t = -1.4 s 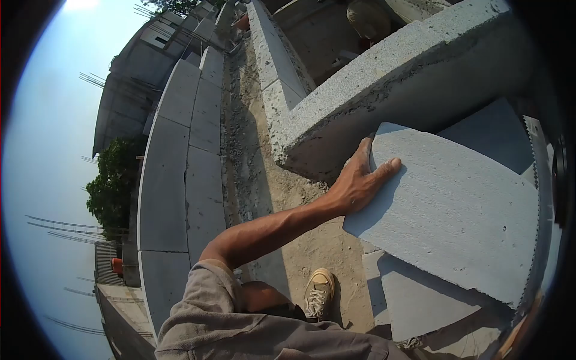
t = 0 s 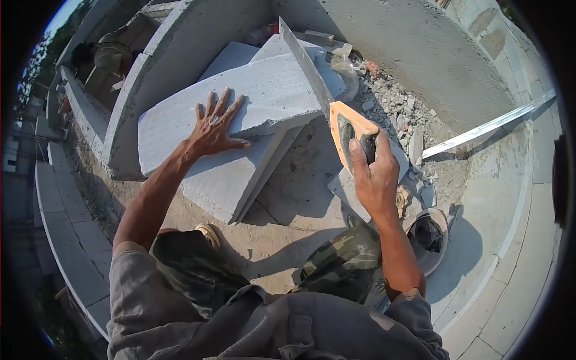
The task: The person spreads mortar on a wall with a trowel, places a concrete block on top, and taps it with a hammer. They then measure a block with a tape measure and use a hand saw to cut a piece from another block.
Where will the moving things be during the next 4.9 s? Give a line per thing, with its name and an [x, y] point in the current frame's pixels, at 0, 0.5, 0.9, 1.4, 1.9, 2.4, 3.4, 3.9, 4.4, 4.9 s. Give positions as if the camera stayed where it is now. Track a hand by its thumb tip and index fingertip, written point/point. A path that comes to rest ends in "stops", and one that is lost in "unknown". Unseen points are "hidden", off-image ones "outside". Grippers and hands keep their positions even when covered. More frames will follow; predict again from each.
hand saw with orange handle: [329, 106] [346, 118] [344, 133] [311, 86] [298, 74] [304, 87] [323, 81] [347, 102] [363, 166] [363, 159]
right hand: [355, 143]/[364, 128] [381, 164]/[384, 147] [375, 179]/[380, 162] [347, 112]/[353, 100] [323, 90]/[332, 83] [333, 116]/[343, 105] [324, 107]/[336, 104] [344, 138]/[355, 136] [368, 209]/[379, 205] [377, 214]/[388, 208]

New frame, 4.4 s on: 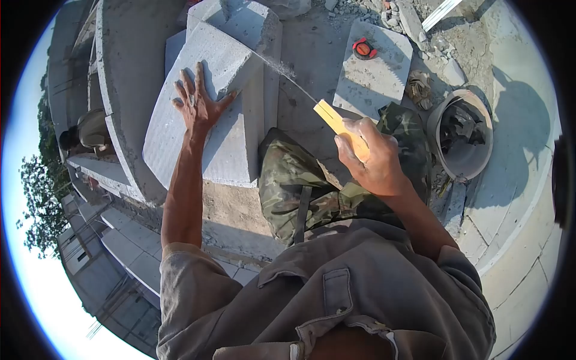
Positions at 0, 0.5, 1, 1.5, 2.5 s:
hand saw with orange handle: [306, 94] [300, 87] [238, 41] [207, 27] [287, 81]
right hand: [339, 139]/[350, 129] [349, 144]/[359, 132] [266, 68]/[280, 59] [234, 39]/[244, 28] [335, 103]/[337, 88]

